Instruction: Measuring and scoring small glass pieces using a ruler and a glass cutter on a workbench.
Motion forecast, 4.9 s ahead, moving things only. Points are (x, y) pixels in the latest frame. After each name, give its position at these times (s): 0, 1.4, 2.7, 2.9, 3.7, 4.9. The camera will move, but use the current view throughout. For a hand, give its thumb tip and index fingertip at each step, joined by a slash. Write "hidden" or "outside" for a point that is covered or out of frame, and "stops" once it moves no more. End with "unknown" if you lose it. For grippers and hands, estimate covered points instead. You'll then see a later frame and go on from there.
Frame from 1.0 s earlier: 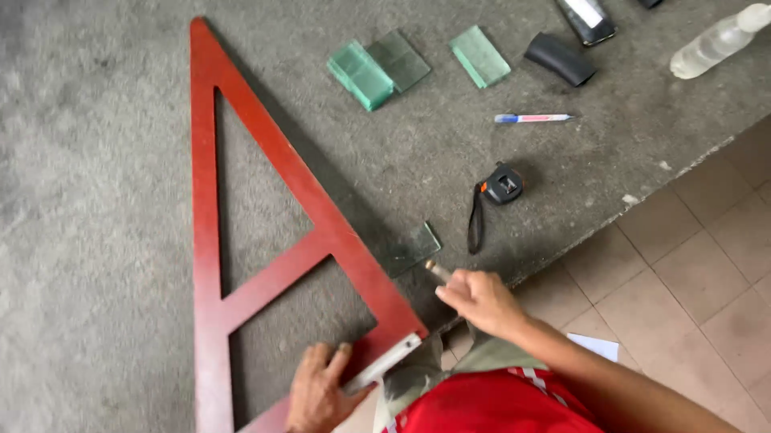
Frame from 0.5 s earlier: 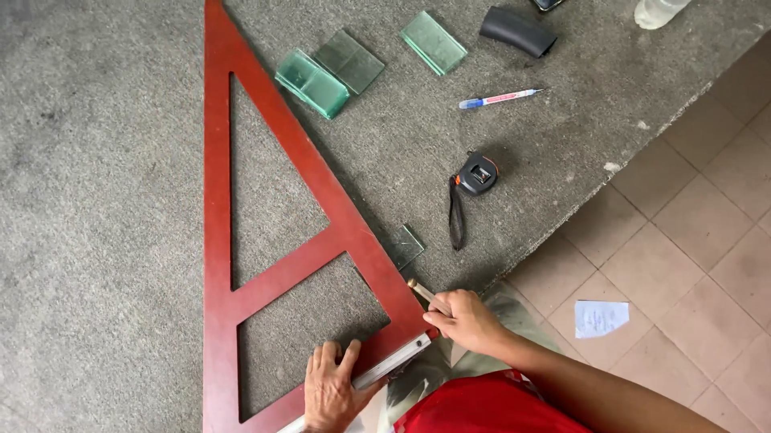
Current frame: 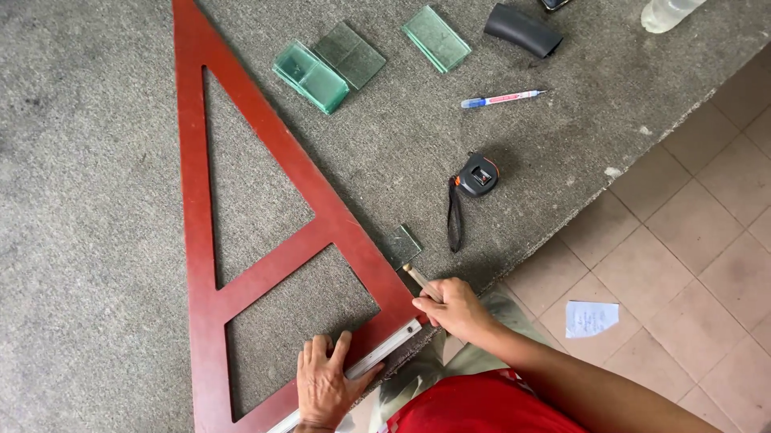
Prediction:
red triangular ruler: (272, 268) (277, 265) (279, 260) (278, 257) (212, 316) (212, 316)
brass-tipped glass cutter: (430, 289) (437, 251) (400, 273) (421, 299) (428, 175) (428, 175)
small clear glass piece: (399, 245) (399, 245) (399, 245) (399, 245) (380, 261) (476, 270)
left hand: (381, 364)/(347, 332) (405, 341)/(360, 281) (408, 340)/(366, 274) (407, 338)/(363, 274) (292, 392)/(249, 380) (467, 239)/(452, 202)
right hand: (418, 304)/(422, 310) (415, 262)/(412, 251) (382, 263)/(392, 270) (403, 286)/(412, 289) (398, 249)/(385, 224) (528, 278)/(492, 284)

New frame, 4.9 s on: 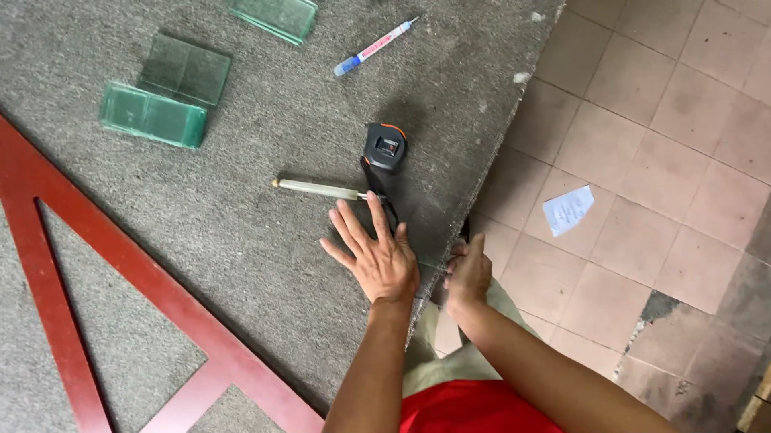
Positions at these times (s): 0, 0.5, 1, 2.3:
red triangular ruler: (189, 402) hidden hidden (241, 333)
small clear glass piece: (428, 250) hidden hidden (360, 250)
left hand: (404, 225)/(371, 194) (395, 229)/(370, 183) (379, 217)/(378, 198) (396, 370)/(345, 364)
right hand: (484, 235)/(452, 252) (431, 245)/(430, 260) (392, 240)/(384, 242) (406, 298)/(413, 289)

